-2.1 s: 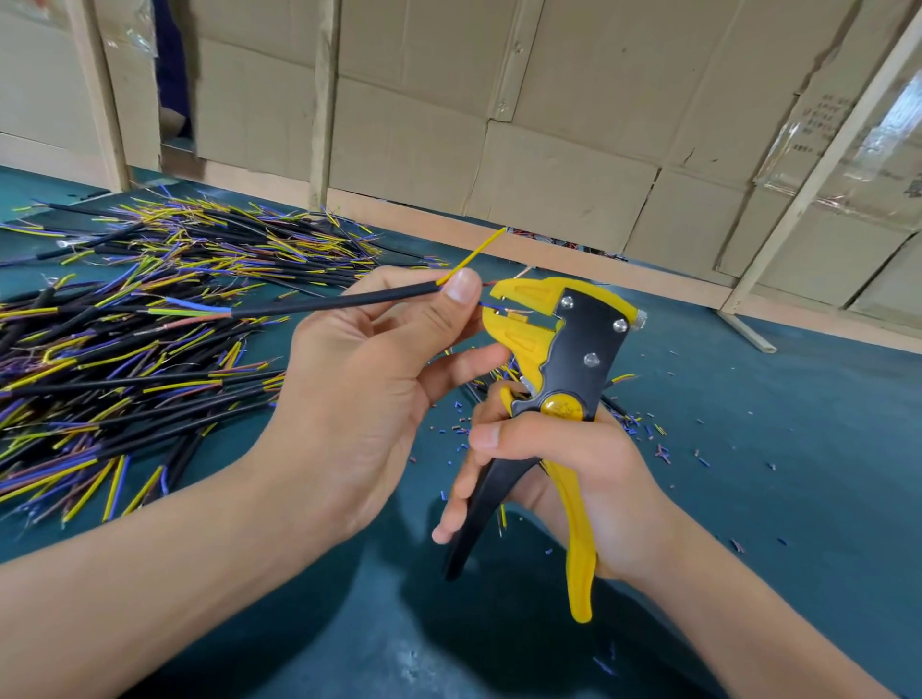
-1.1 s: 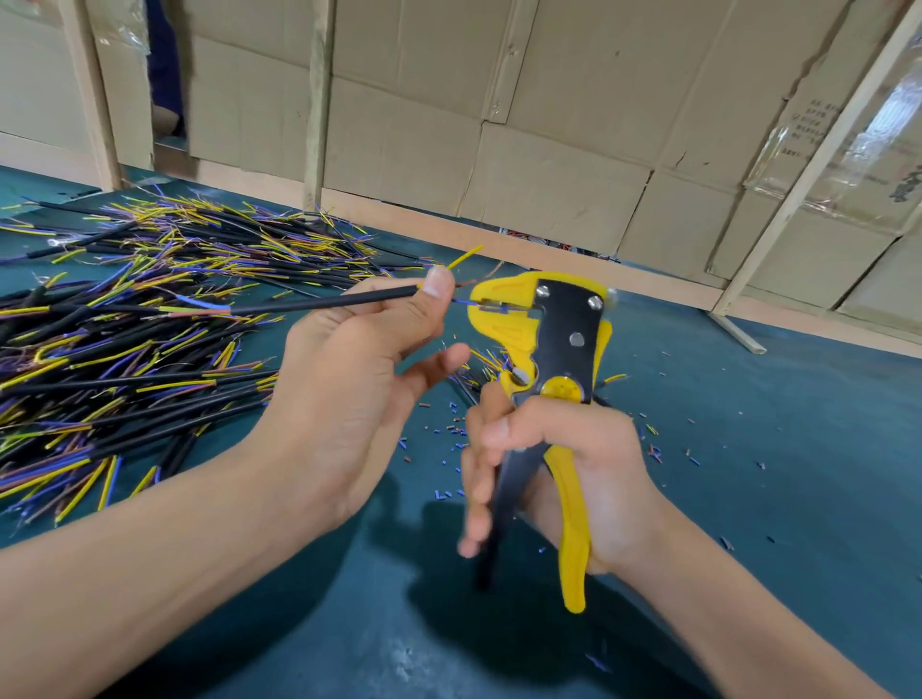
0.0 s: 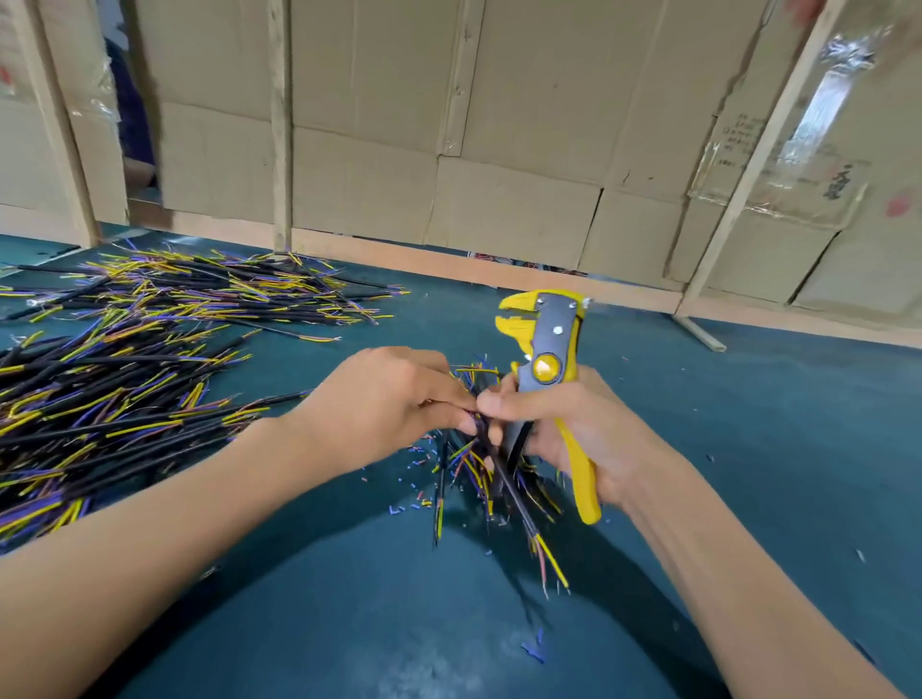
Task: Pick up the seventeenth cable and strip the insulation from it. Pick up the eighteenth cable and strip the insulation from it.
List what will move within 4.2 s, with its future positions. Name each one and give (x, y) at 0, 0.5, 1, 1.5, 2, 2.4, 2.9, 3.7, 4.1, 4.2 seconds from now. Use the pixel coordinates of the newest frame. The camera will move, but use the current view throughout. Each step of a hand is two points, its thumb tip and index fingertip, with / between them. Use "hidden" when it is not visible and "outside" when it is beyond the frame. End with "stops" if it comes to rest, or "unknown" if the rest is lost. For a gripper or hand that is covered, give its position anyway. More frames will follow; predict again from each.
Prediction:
yellow and black wire stripper: (546, 369) (517, 380) (570, 378) (583, 359) (611, 348) (558, 368) (523, 391) (536, 384) (561, 373) (560, 372)
short black three-wire cable: (507, 483) (524, 492) (562, 489) (507, 469) (507, 469) (507, 469) hidden hidden hidden hidden
short black three-wire cable: hidden hidden hidden hidden (247, 433) (434, 382) (415, 373) (399, 320) (400, 327) (406, 334)
left hand: (473, 417)/(484, 409) (474, 373)/(479, 360) (371, 306)/(377, 306) (327, 394)/(310, 386) (351, 303)/(358, 298) (444, 352)/(458, 344) (401, 306)/(409, 257) (433, 344)/(450, 370) (454, 384)/(472, 364) (456, 398)/(478, 383)
right hand: (477, 410)/(498, 412) (458, 433)/(486, 432) (502, 440)/(524, 413) (526, 375)/(546, 378) (550, 348)/(565, 355) (483, 371)/(517, 367) (450, 405)/(478, 409) (454, 400)/(483, 393) (475, 378)/(507, 371) (478, 377)/(507, 373)

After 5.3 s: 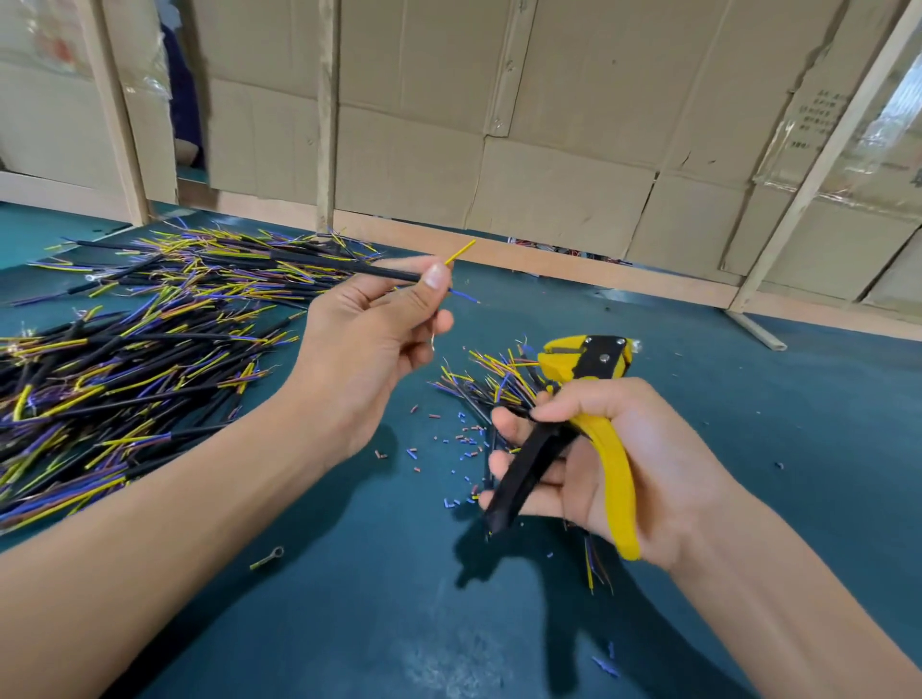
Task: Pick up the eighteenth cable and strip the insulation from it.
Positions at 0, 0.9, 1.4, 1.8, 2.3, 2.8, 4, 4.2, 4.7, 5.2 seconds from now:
yellow and black wire stripper: (583, 404) (530, 364) (560, 374) (571, 371) (568, 362) (550, 378) (554, 397) stops
short black three-wire cable: (377, 271) (349, 275) (364, 281) (367, 276) (352, 277) (359, 298) (375, 327) (373, 325) (373, 327) (379, 333)
left hand: (447, 275)/(451, 268) (438, 262)/(451, 257) (462, 251)/(476, 246) (468, 255)/(476, 254) (439, 245)/(446, 245) (421, 230)/(434, 226) (464, 255)/(476, 248) (427, 254)/(448, 248) (427, 257)/(443, 251) (440, 269)/(461, 268)
right hand: (525, 417)/(528, 412) (523, 348)/(446, 390) (481, 430)/(473, 441) (484, 425)/(505, 455) (491, 415)/(476, 421) (477, 439)/(461, 437) (466, 445)/(479, 467) (467, 448)/(477, 470) (465, 451)/(459, 458) (468, 452)/(476, 465)

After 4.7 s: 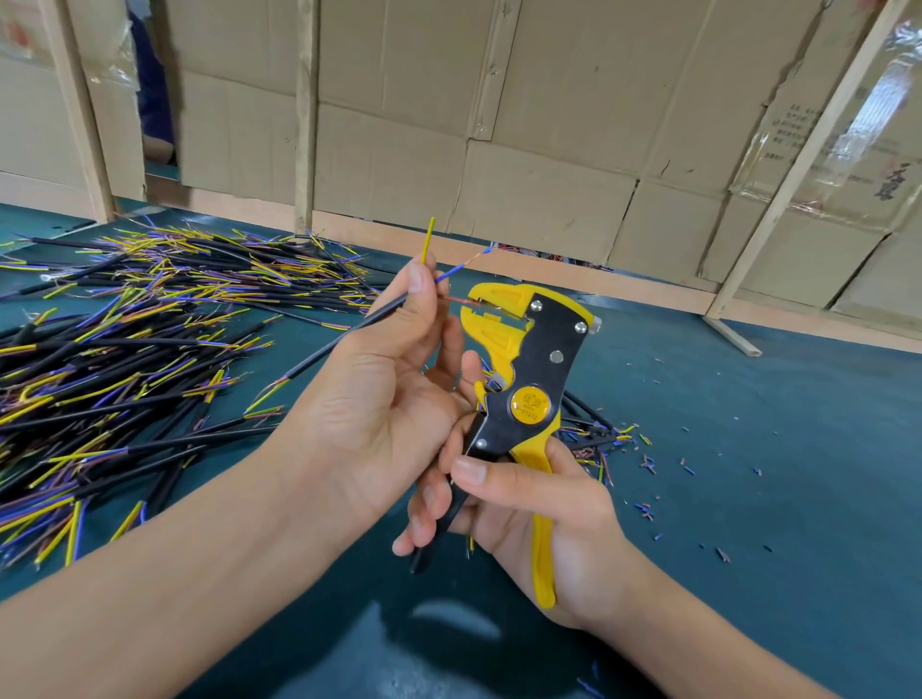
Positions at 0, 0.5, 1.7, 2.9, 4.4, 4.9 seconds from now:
yellow and black wire stripper: (530, 405) (535, 405) (656, 331) (620, 332) (620, 335) (609, 330)
short black three-wire cable: (350, 333) (356, 340) (398, 318) (358, 332) (387, 316) (471, 397)
left hand: (407, 261)/(423, 256) (421, 274)/(442, 273) (491, 329)/(504, 335) (454, 303)/(463, 309) (481, 325)/(481, 347) (455, 324)/(403, 361)
right hand: (445, 465)/(439, 471) (449, 466)/(457, 479) (544, 368)/(549, 357) (512, 389)/(530, 375) (517, 381)/(527, 375) (522, 398)/(530, 389)

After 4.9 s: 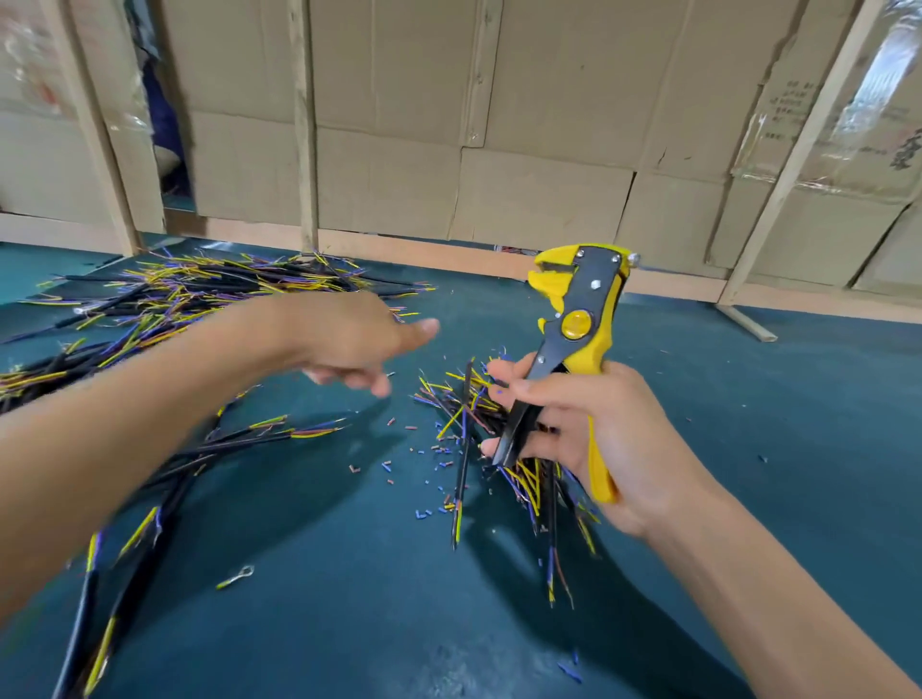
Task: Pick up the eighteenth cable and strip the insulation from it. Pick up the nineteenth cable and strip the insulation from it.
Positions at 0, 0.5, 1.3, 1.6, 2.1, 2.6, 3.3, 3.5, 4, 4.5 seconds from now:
yellow and black wire stripper: (578, 326) (611, 329) (584, 328) (605, 324) (654, 317) (675, 317) (642, 313) (628, 315) (510, 366) (506, 379)
short black three-wire cable: hidden (321, 391) (438, 399) (425, 385) (446, 351) (457, 344) (530, 361) (529, 358) (435, 449) (423, 452)
left hand: (441, 330)/(397, 368) (313, 410)/(290, 403) (443, 414)/(470, 386) (437, 392)/(437, 374) (387, 358)/(400, 336) (384, 360)/(390, 350) (469, 435)/(456, 419) (467, 406)/(447, 431) (475, 355)/(472, 337) (472, 370)/(442, 365)
right hand: (500, 397)/(505, 387) (566, 363)/(562, 349) (501, 379)/(512, 372) (515, 373)/(528, 362) (547, 356)/(564, 334) (587, 327)/(588, 329) (533, 381)/(545, 356) (529, 375)/(535, 363) (430, 451)/(432, 421) (417, 454)/(424, 425)

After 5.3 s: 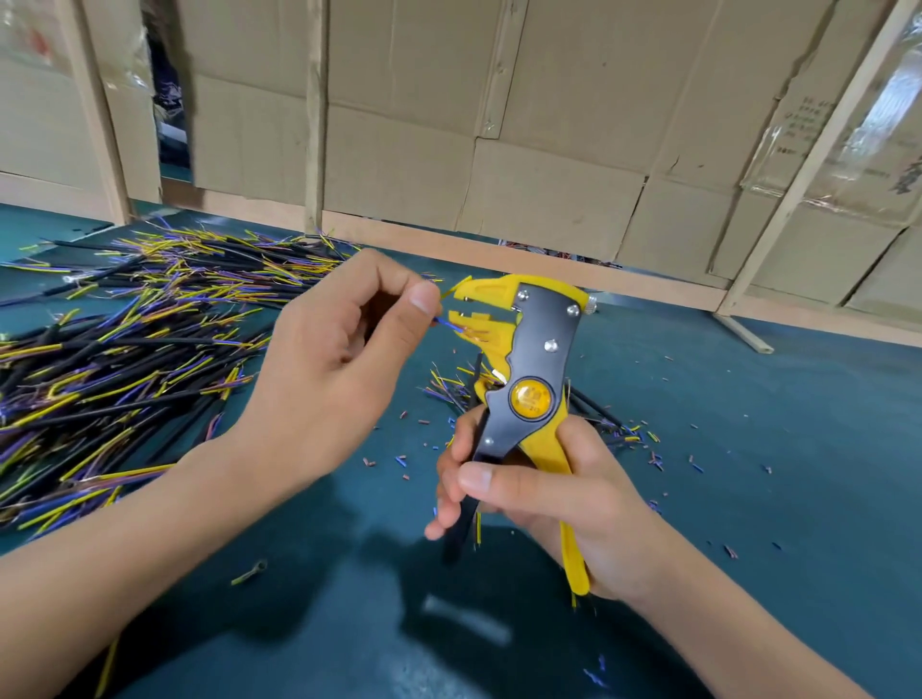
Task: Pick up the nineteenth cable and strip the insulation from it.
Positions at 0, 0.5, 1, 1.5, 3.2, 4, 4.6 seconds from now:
yellow and black wire stripper: (532, 399) (529, 407) (544, 400) (542, 397) (573, 369) (567, 373) (647, 347)
short black three-wire cable: (377, 314) (382, 313) (387, 318) (383, 302) (367, 316) (377, 347) (410, 399)
left hand: (432, 288)/(429, 317) (425, 307)/(434, 307) (435, 302)/(450, 303) (427, 293)/(451, 308) (444, 328)/(456, 310) (435, 333)/(424, 334) (475, 368)/(526, 328)
right hand: (458, 470)/(456, 463) (458, 477)/(461, 479) (462, 465)/(488, 482) (470, 464)/(478, 480) (499, 437)/(551, 466) (502, 455)/(565, 468) (595, 434)/(632, 447)

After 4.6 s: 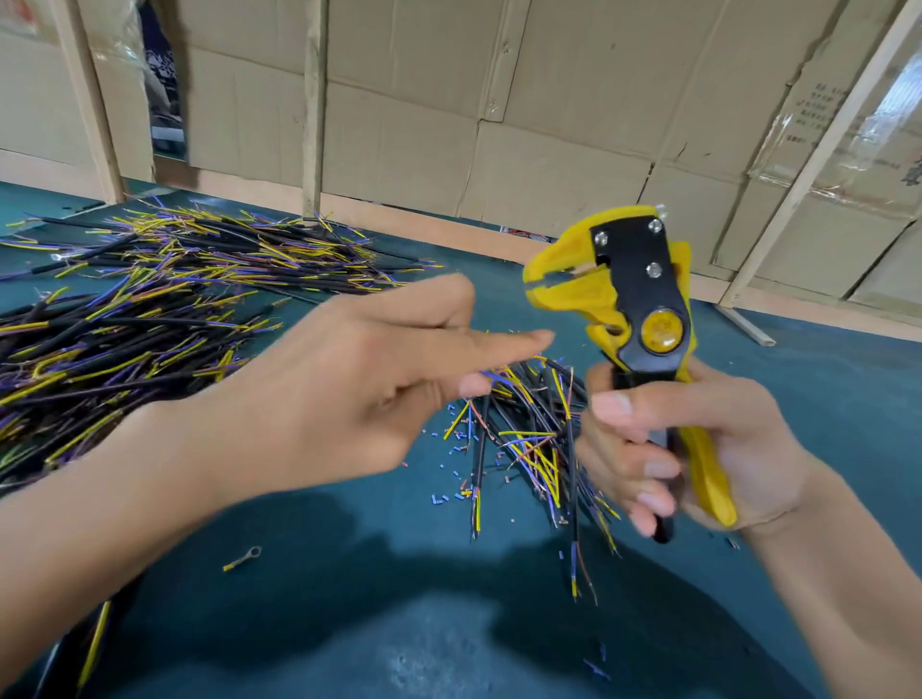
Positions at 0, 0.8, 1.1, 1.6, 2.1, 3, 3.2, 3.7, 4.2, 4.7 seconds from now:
yellow and black wire stripper: (661, 331) (591, 376) (584, 381) (583, 374) (576, 379) (564, 384) (577, 373) (574, 367) (617, 331) (611, 339)
short black three-wire cable: (411, 383) (394, 280) (399, 298) (414, 305) (404, 314) (393, 309) (394, 313) (399, 321) (396, 310) (424, 364)
left hand: (479, 352)/(533, 312) (429, 268)/(435, 270) (432, 278)/(458, 263) (437, 288)/(460, 261) (441, 287)/(460, 264) (441, 285)/(461, 269) (444, 290)/(463, 277) (428, 306)/(457, 313) (433, 303)/(483, 243) (471, 368)/(519, 320)
right hand: (604, 422)/(641, 436) (526, 447)/(522, 454) (517, 449)/(510, 459) (510, 443)/(521, 461) (499, 448)/(513, 466) (483, 455)/(503, 475) (492, 441)/(536, 471) (504, 446)/(556, 463) (533, 390)/(522, 392) (526, 380)/(520, 386)

